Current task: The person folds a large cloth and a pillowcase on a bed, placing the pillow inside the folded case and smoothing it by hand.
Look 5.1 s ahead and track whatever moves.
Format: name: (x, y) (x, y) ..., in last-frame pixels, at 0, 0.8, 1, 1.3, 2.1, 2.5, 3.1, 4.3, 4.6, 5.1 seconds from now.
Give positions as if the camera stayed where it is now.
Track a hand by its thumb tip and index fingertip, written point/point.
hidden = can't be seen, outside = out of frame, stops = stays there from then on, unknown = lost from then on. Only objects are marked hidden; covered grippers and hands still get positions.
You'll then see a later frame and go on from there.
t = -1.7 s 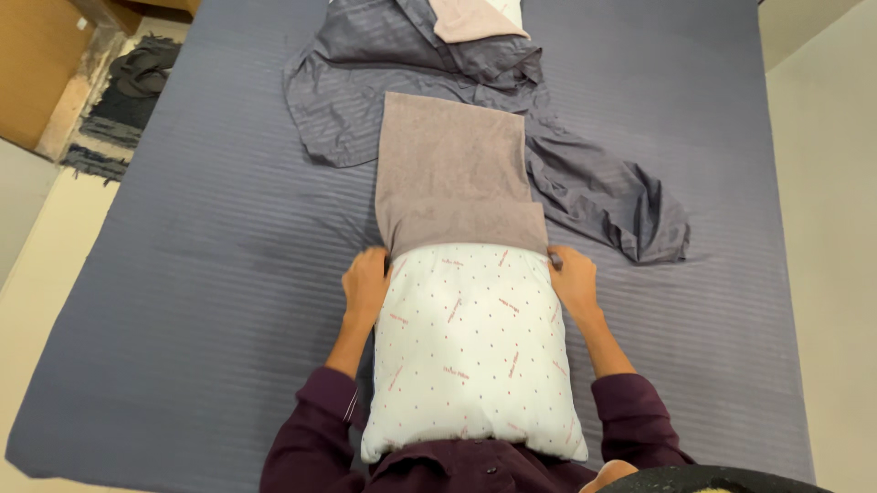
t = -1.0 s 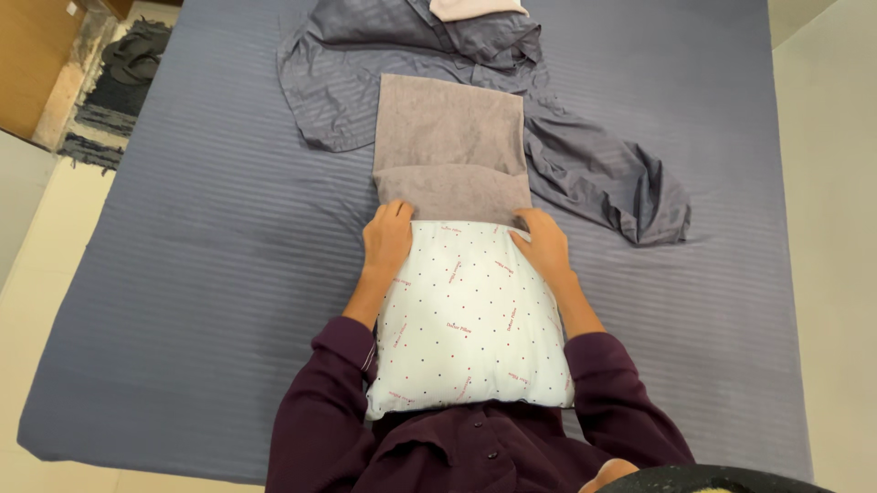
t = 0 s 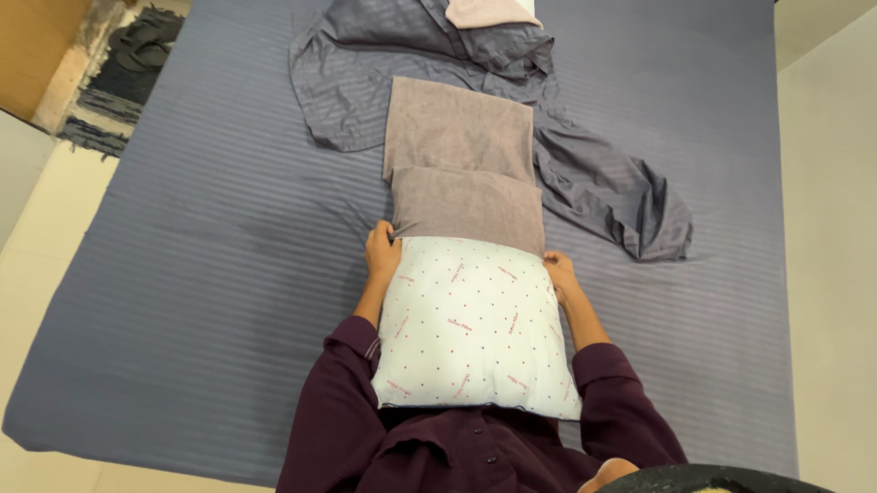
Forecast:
white dotted pillow: (473, 318) (465, 336) (467, 342) (464, 331) (462, 347) (466, 356) (462, 335) (460, 344) (462, 360) (465, 351)
taupe pillowcase: (463, 167) (463, 179) (462, 184) (460, 177) (460, 190) (461, 196) (460, 181) (458, 193) (469, 212) (466, 205)
left hand: (397, 236)/(390, 227) (394, 260)/(388, 247) (389, 268)/(382, 260) (406, 249)/(407, 245) (386, 271)/(376, 262) (387, 283)/(377, 264) (422, 240)/(418, 228) (385, 235)/(383, 236) (374, 252)/(372, 251) (409, 242)/(408, 234)
right hand: (533, 252)/(536, 246) (542, 272)/(550, 259) (547, 278)/(550, 265) (534, 262)/(532, 253) (536, 285)/(546, 272) (540, 298)/(544, 280) (504, 246)/(508, 236) (541, 264)/(534, 265) (559, 298)/(555, 306) (522, 254)/(524, 250)

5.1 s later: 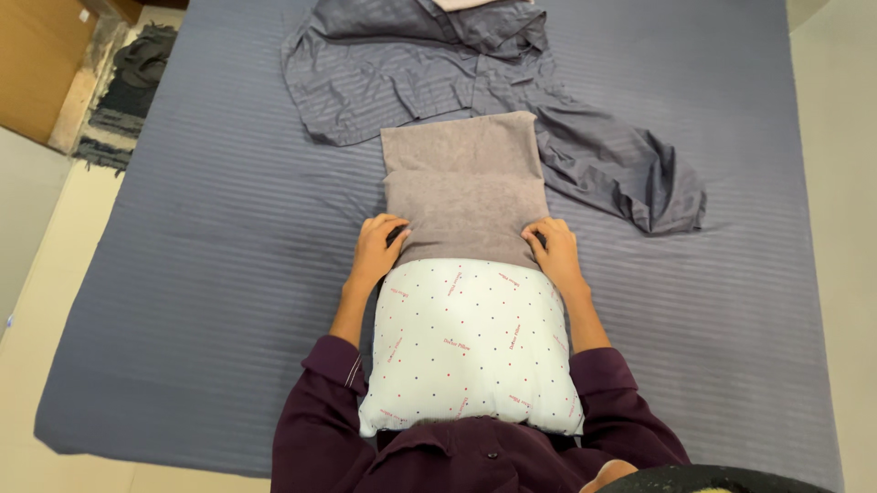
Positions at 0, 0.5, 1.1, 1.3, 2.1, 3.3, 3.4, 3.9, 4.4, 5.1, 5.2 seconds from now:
taupe pillowcase: (463, 190) (460, 191) (471, 202) (467, 200) (472, 207) (474, 213) (475, 215) (477, 218) (473, 226) stops
left hand: (408, 231)/(406, 224) (402, 234)/(403, 233) (415, 254)/(415, 250) (385, 231)/(381, 228) (391, 246)/(398, 241) (418, 238)/(420, 240) (419, 252)/(418, 252) (397, 232)/(398, 244) (383, 254)/(376, 236) (422, 238)/(422, 231) (420, 244)/(417, 240)
right hand: (523, 236)/(525, 232) (515, 237)/(520, 233) (533, 247)/(533, 247) (546, 232)/(550, 231) (565, 259)/(552, 260) (547, 247)/(549, 246) (548, 255)/(549, 255) (562, 245)/(557, 258) (564, 261)/(568, 252) (529, 244)/(530, 237) (534, 247)/(535, 244)

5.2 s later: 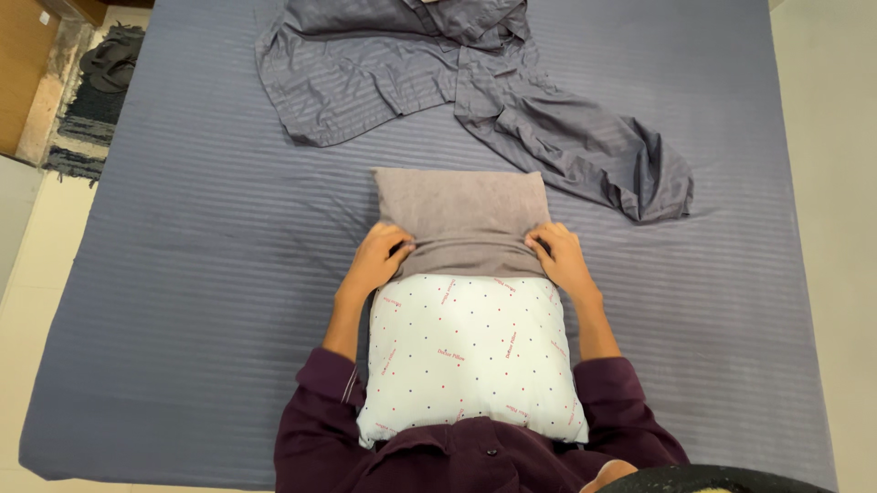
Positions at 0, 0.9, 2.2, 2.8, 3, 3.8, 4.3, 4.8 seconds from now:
white dotted pillow: (470, 348) (469, 362) (467, 351) (465, 354) (467, 347) (462, 332) (347, 325) (386, 278)
taupe pillowcase: (463, 223) (465, 237) (461, 223) (463, 231) (466, 222) (431, 197) (402, 174) (390, 79)
left hand: (413, 246)/(410, 242) (376, 268)/(373, 283) (381, 246)/(376, 261) (373, 288)/(375, 301) (369, 249)/(362, 244) (509, 240)/(502, 189) (367, 220)/(366, 193) (291, 138)/(289, 128)
right hand: (528, 245)/(530, 241) (563, 264)/(556, 275) (557, 250)/(547, 256) (562, 262)/(548, 263) (559, 256)/(553, 256) (540, 228)/(517, 212) (422, 232)/(388, 237) (459, 191)/(452, 179)

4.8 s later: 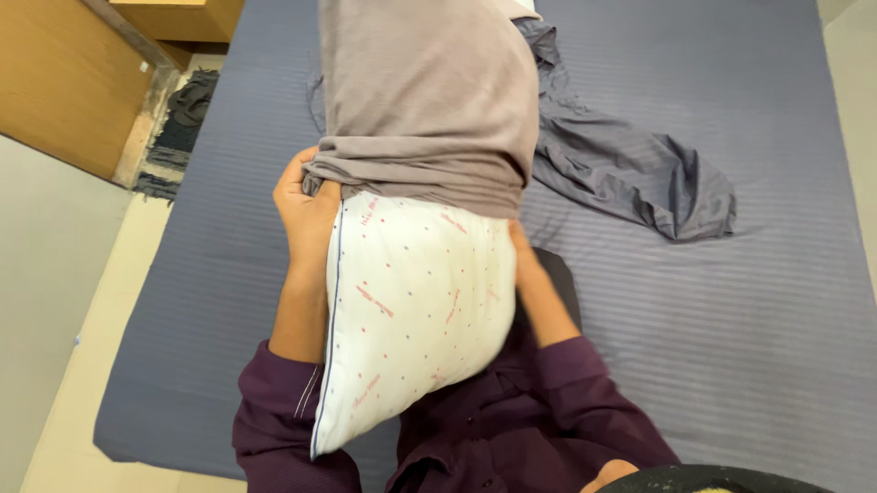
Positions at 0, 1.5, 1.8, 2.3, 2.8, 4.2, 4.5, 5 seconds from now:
white dotted pillow: (418, 294) (496, 339) (495, 335) (492, 324) (486, 337) (492, 369) (488, 294) (482, 316)
taupe pillowcase: (428, 110) (477, 215) (471, 223) (468, 214) (469, 222) (481, 246) (476, 195) (465, 213)
left hand: (337, 163)/(336, 154) (443, 269)/(438, 253) (431, 253)/(420, 256) (463, 261)/(459, 243) (469, 287)/(459, 264) (403, 329)/(395, 290) (406, 249)/(403, 222) (414, 265)/(420, 249)
right hand: (491, 213)/(485, 202) (546, 262)/(534, 247) (535, 242)/(539, 241) (527, 261)/(530, 246) (488, 289)/(489, 264) (574, 317)/(574, 269) (565, 248)/(566, 206) (525, 272)/(526, 244)

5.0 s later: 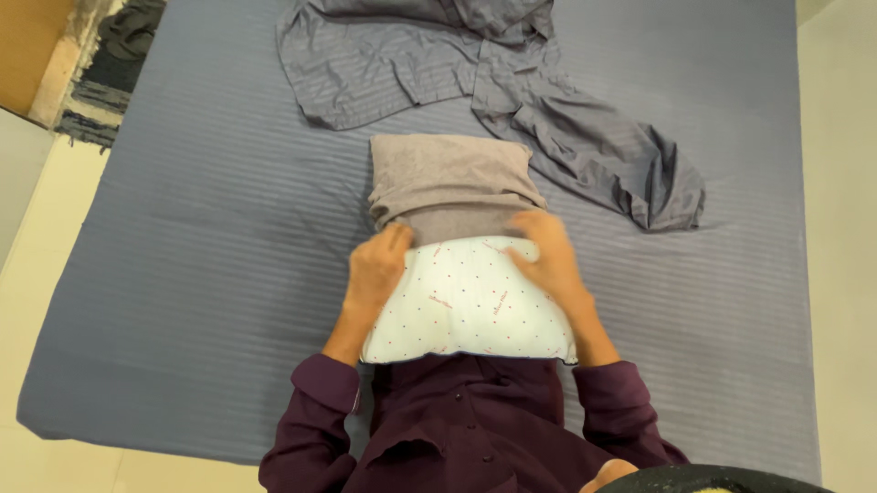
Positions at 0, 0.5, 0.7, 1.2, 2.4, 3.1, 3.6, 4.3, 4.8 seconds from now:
white dotted pillow: (466, 297) (469, 321) (469, 308) (470, 324) (467, 320) (478, 330) (498, 288) (485, 316) (461, 314)
taupe pillowcase: (454, 189) (460, 200) (458, 196) (466, 213) (461, 208) (472, 218) (462, 186) (472, 206) (474, 202)
left hand: (396, 241)/(404, 225) (411, 198)/(409, 186) (434, 205)/(433, 191) (424, 219)/(420, 206) (381, 236)/(381, 240) (510, 215)/(509, 189) (515, 207)/(530, 186) (518, 221)/(522, 202) (437, 270)/(444, 244)
right hand: (511, 253)/(514, 225) (451, 278)/(450, 276) (489, 255)/(487, 229) (512, 284)/(507, 265) (555, 247)/(549, 249) (534, 295)/(540, 269) (541, 227)/(561, 209) (546, 307)/(559, 281) (509, 274)/(511, 269)

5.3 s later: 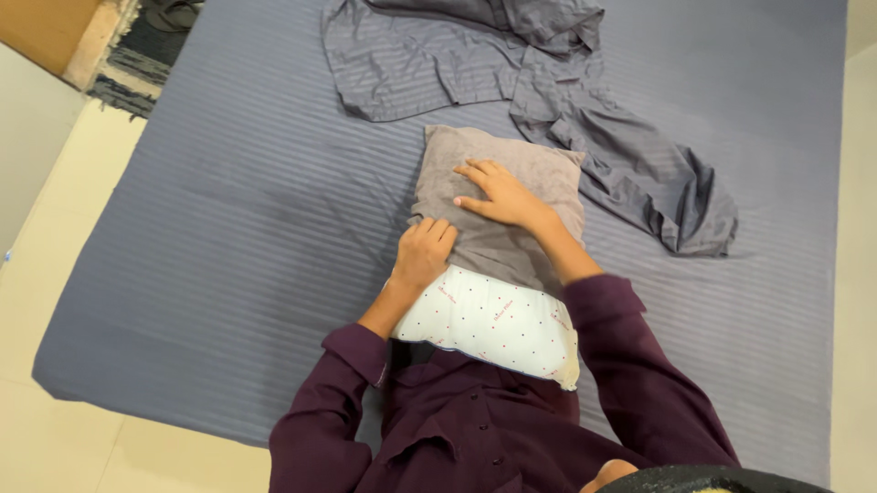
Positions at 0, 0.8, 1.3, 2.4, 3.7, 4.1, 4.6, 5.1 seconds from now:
white dotted pillow: (486, 320) (487, 322) (484, 326) (498, 333) (502, 337) (505, 334) (488, 315) (455, 263)
taupe pillowcase: (499, 214) (492, 211) (493, 216) (492, 214) (489, 224) (494, 223) (468, 194) (503, 115)
left hand: (446, 247)/(450, 239) (391, 294)/(393, 265) (410, 272)/(404, 243) (409, 200)/(419, 207) (471, 222)/(465, 221) (499, 231)/(492, 191) (539, 236)/(529, 171) (471, 128)/(473, 104)
right hand: (461, 200)/(460, 170) (452, 208)/(460, 183) (465, 205)/(469, 202) (580, 227)/(578, 234) (560, 243)/(564, 243) (563, 234)/(563, 223) (565, 226)/(544, 206) (473, 226)/(457, 212)

